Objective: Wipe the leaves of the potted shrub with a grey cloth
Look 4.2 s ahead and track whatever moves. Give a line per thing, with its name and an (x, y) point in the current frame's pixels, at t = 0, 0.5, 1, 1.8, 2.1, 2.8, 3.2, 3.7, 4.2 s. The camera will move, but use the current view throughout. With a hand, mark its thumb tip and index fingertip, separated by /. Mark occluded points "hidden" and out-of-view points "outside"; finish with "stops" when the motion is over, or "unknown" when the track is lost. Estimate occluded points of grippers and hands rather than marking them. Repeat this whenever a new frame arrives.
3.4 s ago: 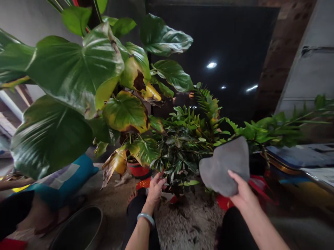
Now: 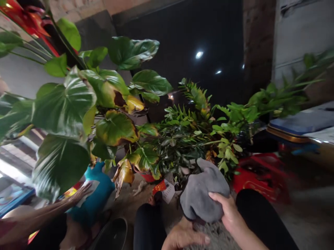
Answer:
grey cloth: (204, 192) (213, 196) (212, 181) (196, 144) (213, 185) (206, 180) (209, 189) (200, 176) (173, 162)
right hand: (209, 192)/(213, 188) (216, 188)/(215, 188) (227, 167)/(225, 170) (223, 161)/(221, 163) (223, 163)/(222, 167) unknown

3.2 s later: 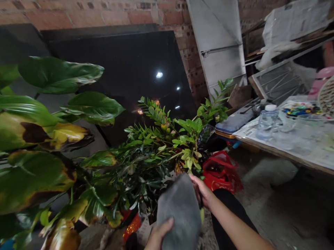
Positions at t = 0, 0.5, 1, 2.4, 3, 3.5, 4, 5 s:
grey cloth: (178, 214) (168, 201) (134, 197) (116, 249) (127, 233) (163, 233) (161, 192) (145, 174)
left hand: (169, 211)/(169, 208) (162, 204)/(163, 200) (128, 211)/(129, 206) outside (110, 246)/(113, 236) (147, 235)/(147, 224) (155, 198)/(154, 195) (143, 179)/(142, 176)
right hand: (187, 174)/(186, 179) (183, 180)/(184, 182) (183, 186)/(181, 182) (184, 188)/(181, 184) (182, 192)/(183, 189) (183, 192)/(183, 189) (184, 193)/(184, 189) (182, 190)/(183, 187)

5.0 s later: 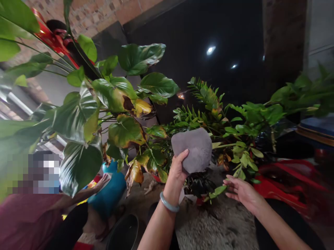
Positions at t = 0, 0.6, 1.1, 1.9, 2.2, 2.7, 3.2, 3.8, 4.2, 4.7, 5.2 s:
grey cloth: (193, 150) (195, 156) (154, 150) (178, 193) (153, 162) (148, 168) (171, 174) (195, 172) (222, 181) (210, 156) (198, 144)
left hand: (192, 154)/(189, 151) (193, 162)/(190, 157) (153, 158)/(153, 155) (171, 191)/(172, 189) (150, 167)/(149, 164) (144, 172)/(143, 168) (164, 175)/(163, 169) (188, 170)/(187, 166) (214, 173)/(212, 168) (207, 156)/(204, 154) (198, 148)/(192, 145)
right hand: (227, 179)/(228, 176) (223, 178)/(225, 177) (223, 182)/(225, 179) (223, 181)/(224, 177) (225, 180)/(225, 176) (225, 182)/(227, 179) (227, 182)/(228, 179) (229, 181)/(230, 179) (229, 185)/(233, 185) (228, 182)/(230, 181) (227, 180)/(229, 178)

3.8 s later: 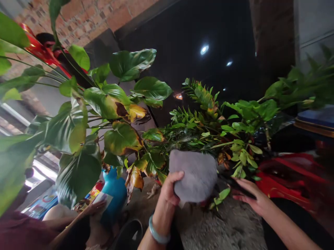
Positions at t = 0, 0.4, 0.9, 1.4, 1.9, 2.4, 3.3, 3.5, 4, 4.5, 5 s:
grey cloth: (193, 175) (220, 182) (208, 157) (194, 146) (199, 158) (193, 181) (188, 199) (167, 191) (174, 208) (173, 204) (166, 188)
left hand: (185, 173)/(184, 169) (213, 175)/(210, 169) (204, 157)/(202, 155) (195, 150)/(189, 147) (193, 163)/(190, 154) (185, 186)/(183, 174) (182, 203)/(178, 194) (160, 196)/(159, 188) (167, 208)/(163, 203) (168, 202)/(163, 199) (166, 191)/(161, 189)
right hand: (229, 181)/(230, 179) (229, 185)/(233, 185) (228, 182)/(230, 181) (227, 179)/(229, 178) (227, 182)/(229, 180) (228, 182)/(230, 181) (227, 186)/(229, 182) (228, 185)/(230, 182) (226, 185)/(228, 182) (222, 185)/(224, 181) (222, 184)/(225, 181)

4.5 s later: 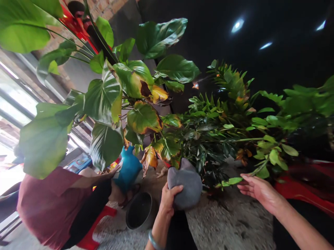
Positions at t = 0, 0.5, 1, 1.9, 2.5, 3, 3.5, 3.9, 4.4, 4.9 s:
grey cloth: (185, 185) (179, 170) (176, 163) (199, 180) (211, 167) (221, 179) (218, 189) (211, 156) (205, 139) (221, 154)
left hand: (181, 183)/(176, 179) (179, 173)/(174, 171) (174, 166)/(170, 164) (188, 180)/(187, 173) (205, 167)/(201, 161) (218, 178)/(211, 167) (216, 189)/(211, 174) (209, 167)/(201, 155) (204, 146)/(195, 139) (213, 157)/(206, 148)
right hand: (240, 178)/(242, 176) (239, 177)/(244, 176) (240, 178)/(244, 176) (242, 178)/(247, 177) (243, 182)/(246, 181) (244, 181)/(247, 179) (244, 182)/(249, 182) (240, 179)/(245, 178) (239, 181)/(245, 180) (241, 182)/(247, 182)

